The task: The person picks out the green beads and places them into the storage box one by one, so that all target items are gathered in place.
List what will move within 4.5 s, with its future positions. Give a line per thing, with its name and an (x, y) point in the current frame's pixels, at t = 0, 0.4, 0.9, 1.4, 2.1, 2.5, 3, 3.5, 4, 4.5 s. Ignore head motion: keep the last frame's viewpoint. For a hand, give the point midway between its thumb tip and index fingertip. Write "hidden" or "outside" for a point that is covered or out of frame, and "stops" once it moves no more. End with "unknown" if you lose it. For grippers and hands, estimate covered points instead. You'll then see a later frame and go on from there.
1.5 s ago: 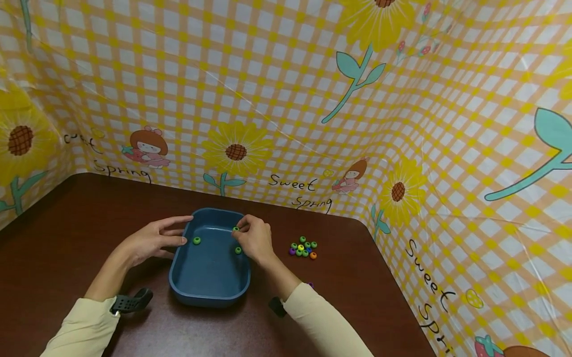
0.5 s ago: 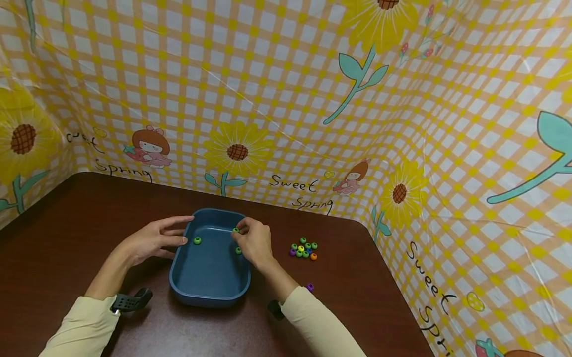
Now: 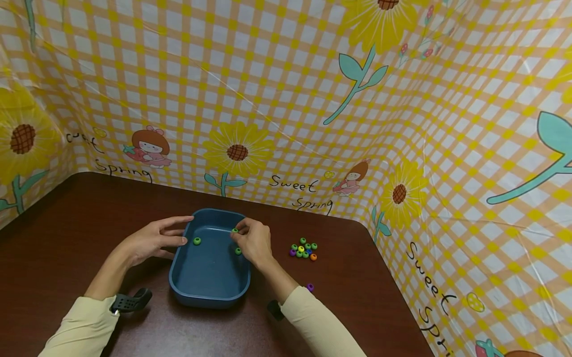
green bead: (234, 231) (234, 232) (231, 246) stops
right hand: (250, 230) (249, 230) (250, 230) (252, 227) (278, 227) (299, 235) (313, 247) (316, 252) (317, 256) (319, 257)

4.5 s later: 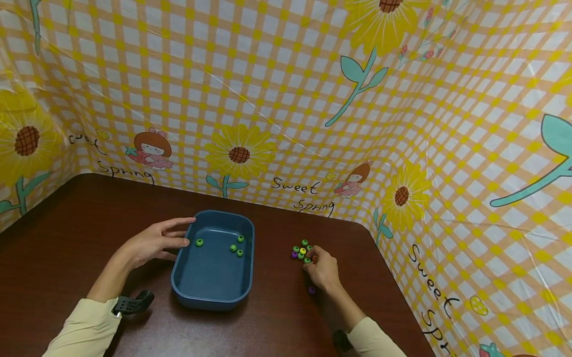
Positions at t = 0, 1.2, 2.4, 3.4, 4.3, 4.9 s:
green bead: (307, 260) (301, 247) (250, 228) (239, 228) stops
right hand: (321, 260) (312, 248) (265, 227) (253, 228) stops

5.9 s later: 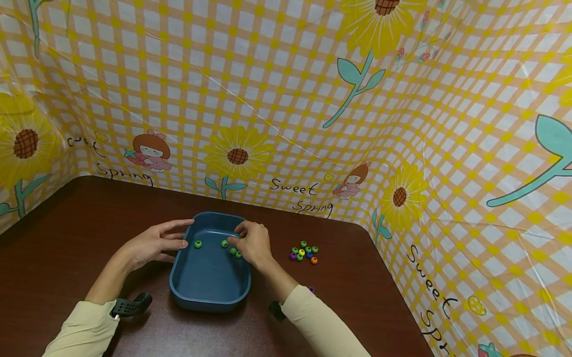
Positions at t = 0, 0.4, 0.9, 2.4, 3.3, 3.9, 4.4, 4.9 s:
right hand: (248, 234) (248, 234) (249, 234) (282, 235) (309, 244) (314, 252) (313, 256) (314, 259)

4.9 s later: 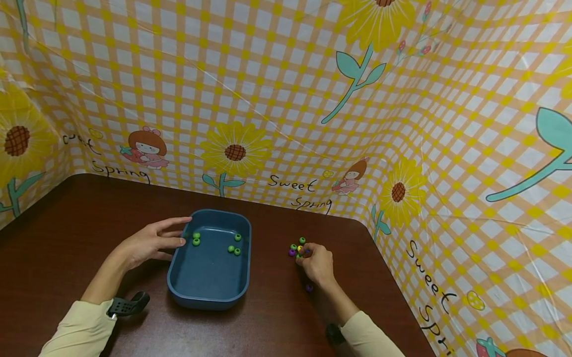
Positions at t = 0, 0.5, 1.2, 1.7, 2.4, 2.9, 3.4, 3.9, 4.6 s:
green bead: (299, 254) (299, 248) (282, 234) (263, 229) (244, 228) (236, 231) (236, 233) stops
right hand: (313, 255) (311, 247) (293, 232) (276, 227) (258, 226) (250, 228) (250, 230) stops

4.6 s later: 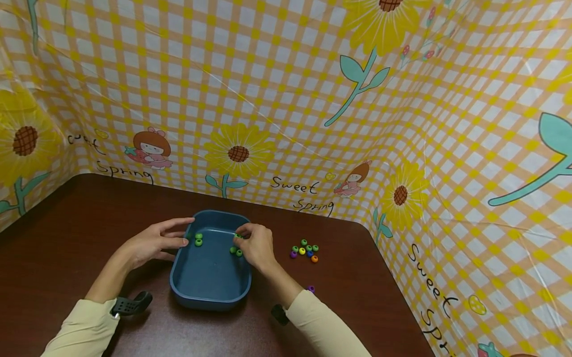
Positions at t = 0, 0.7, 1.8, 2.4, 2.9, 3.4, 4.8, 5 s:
right hand: (251, 234) (251, 235) (252, 234) (272, 229) (296, 234) (309, 240) stops

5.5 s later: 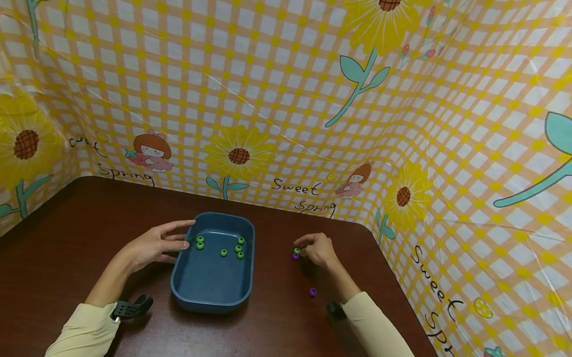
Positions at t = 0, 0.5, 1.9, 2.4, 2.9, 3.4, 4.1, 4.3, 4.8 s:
green bead: (297, 251) (296, 252) (297, 247) (290, 244) (281, 241) (271, 237) (255, 231) (251, 232) (245, 231)
right hand: (314, 247) (312, 250) (311, 245) (304, 242) (295, 240) (286, 236) (269, 229) (265, 229) (259, 229)

